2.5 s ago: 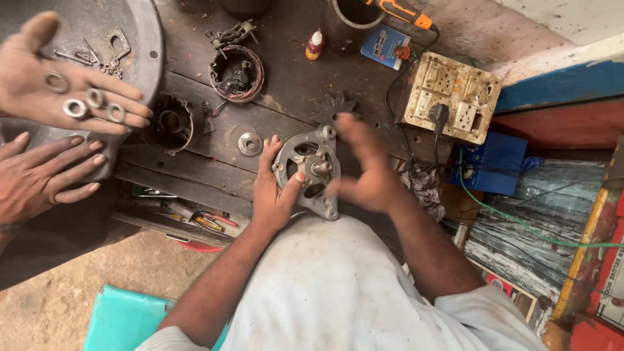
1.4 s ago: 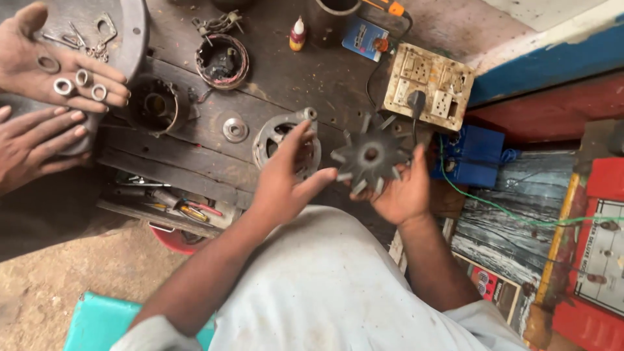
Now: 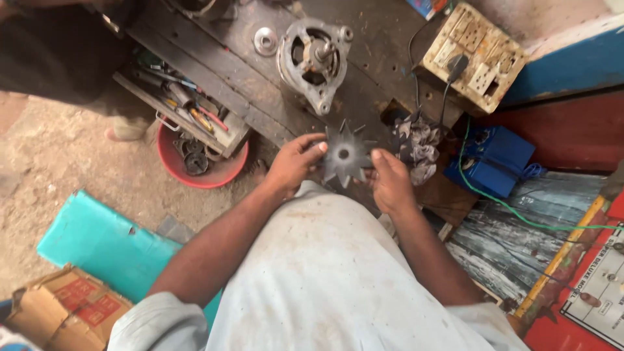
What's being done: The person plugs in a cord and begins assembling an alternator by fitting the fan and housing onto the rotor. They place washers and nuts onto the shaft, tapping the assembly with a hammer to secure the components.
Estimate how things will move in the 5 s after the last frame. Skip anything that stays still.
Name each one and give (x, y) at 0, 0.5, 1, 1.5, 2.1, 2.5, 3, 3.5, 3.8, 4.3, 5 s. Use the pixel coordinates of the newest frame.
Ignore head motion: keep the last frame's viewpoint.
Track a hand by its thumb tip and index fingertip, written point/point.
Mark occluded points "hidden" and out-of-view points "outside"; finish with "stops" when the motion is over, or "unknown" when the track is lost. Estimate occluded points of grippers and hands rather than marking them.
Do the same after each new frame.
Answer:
dark metal alternator fan: (343, 154) (344, 139) (349, 132) (359, 95) (363, 88) (359, 84) (372, 90) hidden hidden hidden hidden
wooden-handled hammer: hidden hidden hidden hidden hidden hidden hidden hidden hidden (176, 37) (192, 122)
left hand: (323, 145)/(326, 137) (321, 166)/(310, 133) (336, 156)/(333, 114) (341, 117)/(329, 115) (345, 126)/(352, 88) (323, 146)/(323, 127) (216, 135)/(211, 139) (174, 43)/(146, 24) (159, 4)/outside (186, 55)/(170, 49) (207, 183)/(198, 185)
right hand: (377, 152)/(363, 155) (362, 160)/(382, 135) (352, 154)/(370, 122) (373, 104)/(388, 89) (355, 129)/(365, 94) (360, 109)/(365, 85) (359, 114)/(361, 94) (368, 153)/(383, 135) (374, 157)/(391, 141) (367, 158)/(381, 143) (353, 153)/(355, 139)

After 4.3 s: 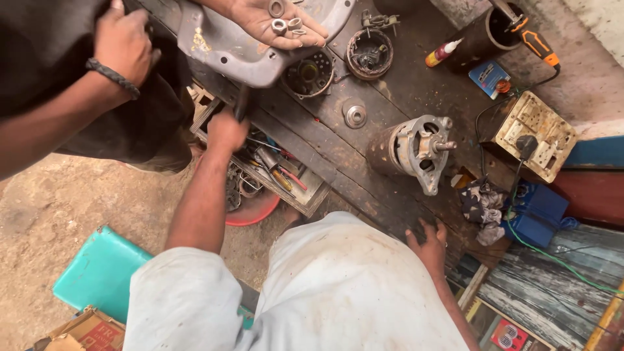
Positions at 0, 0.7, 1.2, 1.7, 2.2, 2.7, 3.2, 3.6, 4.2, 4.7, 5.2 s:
dark metal alternator fan: hidden hidden hidden (435, 186) (425, 180) (416, 181) (421, 178) (424, 180) (421, 177) (428, 185) (436, 202)
wooden-handled hammer: (241, 103) (246, 185) (442, 195) (544, 215) (457, 189) (443, 184) (451, 180) (446, 182) (442, 183) (428, 138) (434, 126)
left hand: (248, 121)/(232, 113) (253, 248)/(242, 248) (374, 277)/(368, 264) (443, 250)/(431, 208) (428, 206)/(409, 167) (423, 199)/(399, 166) (424, 199)/(401, 165) (426, 198)/(408, 160) (423, 194)/(406, 157) (409, 206)/(409, 180) (419, 220)/(416, 205)
right hand: (408, 233)/(421, 220) (408, 235)/(408, 221) (460, 302)/(480, 225) (531, 230)/(531, 221) (460, 206)/(459, 192) (449, 199)/(449, 186) (453, 195)/(453, 185) (450, 198)/(451, 190) (447, 195)/(450, 181) (430, 155)/(437, 133) (445, 201)/(446, 188)

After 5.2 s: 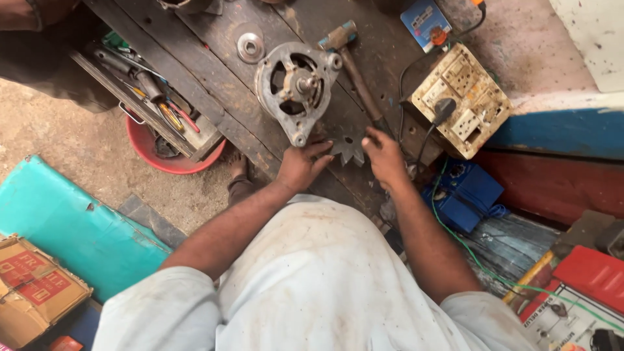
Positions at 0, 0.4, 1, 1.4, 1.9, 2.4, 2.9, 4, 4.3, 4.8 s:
dark metal alternator fan: (348, 140) (356, 123) (343, 86) (337, 85) (328, 88) (313, 87) (311, 94) (322, 103) (330, 102) (318, 99)
silver alternator housing with rotor: (295, 86) (295, 86) (295, 86) (295, 86) (310, 92) (297, 90) (293, 98) (296, 110) (304, 107) (296, 103)
left hand: (330, 160)/(329, 144) (325, 148)/(331, 103) (310, 111)/(315, 51) (284, 123)/(273, 50) (300, 134)/(297, 50) (301, 131)/(296, 49) (306, 133)/(298, 55) (307, 139)/(297, 63) (312, 140)/(303, 62) (309, 142)/(296, 56)
right hand: (365, 142)/(370, 128) (355, 155)/(387, 109) (335, 123)/(363, 76) (336, 122)/(358, 63) (327, 124)/(340, 62) (319, 126)/(318, 62) (333, 125)/(319, 61) (331, 134)/(334, 66) (337, 133)/(346, 67) (329, 137)/(330, 66)

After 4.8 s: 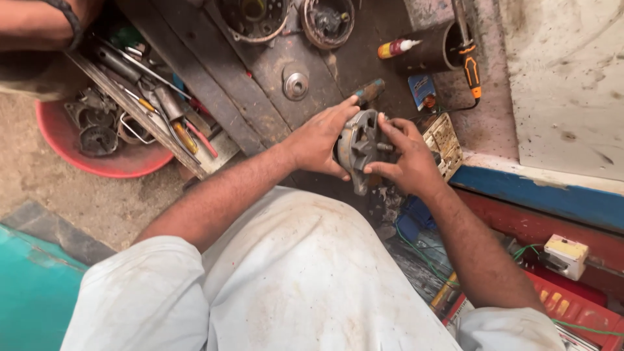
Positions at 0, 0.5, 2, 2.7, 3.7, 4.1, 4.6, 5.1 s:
dark metal alternator fan: (370, 145) (368, 139) (373, 136) (429, 160) (450, 178) (447, 179) (432, 174) (404, 166)
silver alternator housing with rotor: (357, 147) (355, 142) (361, 140) (403, 163) (419, 178) (416, 177) (404, 173) (380, 162)
left hand: (345, 178)/(357, 105) (345, 172)/(362, 103) (359, 170)/(360, 103) (399, 195)/(439, 106) (413, 211)/(447, 124) (424, 212)/(426, 123) (422, 202)/(406, 123) (390, 175)/(375, 121)
right hand: (367, 177)/(379, 119) (370, 156)/(386, 108) (364, 172)/(376, 117) (415, 185)/(410, 136) (439, 194)/(416, 143) (440, 182)/(408, 137) (417, 169)/(395, 137) (399, 152)/(381, 141)

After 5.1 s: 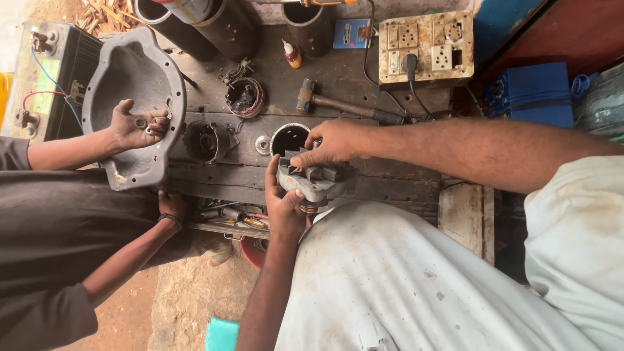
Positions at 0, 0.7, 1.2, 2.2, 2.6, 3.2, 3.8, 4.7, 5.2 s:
dark metal alternator fan: (311, 169) (302, 160) (292, 111) (286, 146) (281, 145) stops
silver alternator housing with rotor: (301, 180) (295, 175) (284, 128) (286, 149) (282, 150) stops
bunch of metal washers and nuts: (149, 126) (149, 126) (149, 126) (149, 126) (149, 126) (149, 126) (149, 126) (131, 154) (166, 121)
left hand: (299, 191)/(279, 156) (294, 188)/(273, 145) (299, 152)/(259, 86) (305, 172)/(263, 137) (303, 172)/(256, 137) (284, 179)/(236, 155) (123, 183)/(104, 174) (134, 155)/(119, 147) (133, 143)/(113, 133)
right hand: (297, 165)/(311, 151) (291, 165)/(302, 142) (310, 133)/(292, 87) (304, 171)/(278, 136) (301, 167)/(278, 118) (329, 152)/(326, 96) (321, 119)/(321, 89) (153, 167)/(140, 161) (142, 96)/(153, 113)

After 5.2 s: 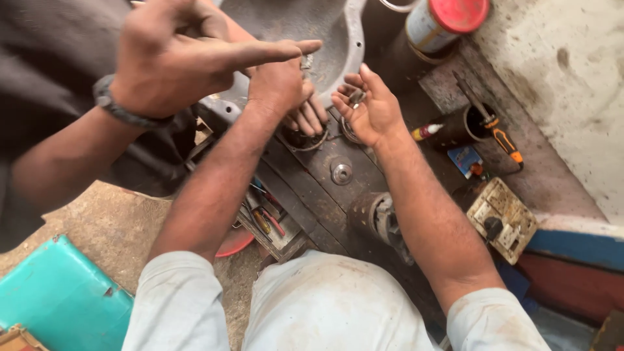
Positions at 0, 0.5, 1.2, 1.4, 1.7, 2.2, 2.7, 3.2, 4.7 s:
round metal pulley discs: (341, 173) (341, 167) (341, 159) (340, 167) (341, 202) (394, 237) (381, 243) (343, 238) (329, 223)
bunch of metal washers and nuts: (356, 98) (447, 128) (431, 168) (427, 163) stops
left hand: (303, 77)/(300, 53) (372, 146)/(374, 128) (348, 172)/(345, 154) (349, 171)/(346, 153) (347, 193)/(341, 185) (400, 232)/(406, 224) (391, 250)/(392, 245) (349, 242)/(349, 235) (336, 219)/(335, 217)
right hand: (369, 66)/(349, 78) (469, 95)/(450, 108) (423, 176)/(430, 164) (426, 176)/(436, 157) (471, 194)/(466, 189) (418, 245)/(412, 236) (428, 233)/(422, 224) (422, 161)/(430, 159) (474, 235)/(472, 234)

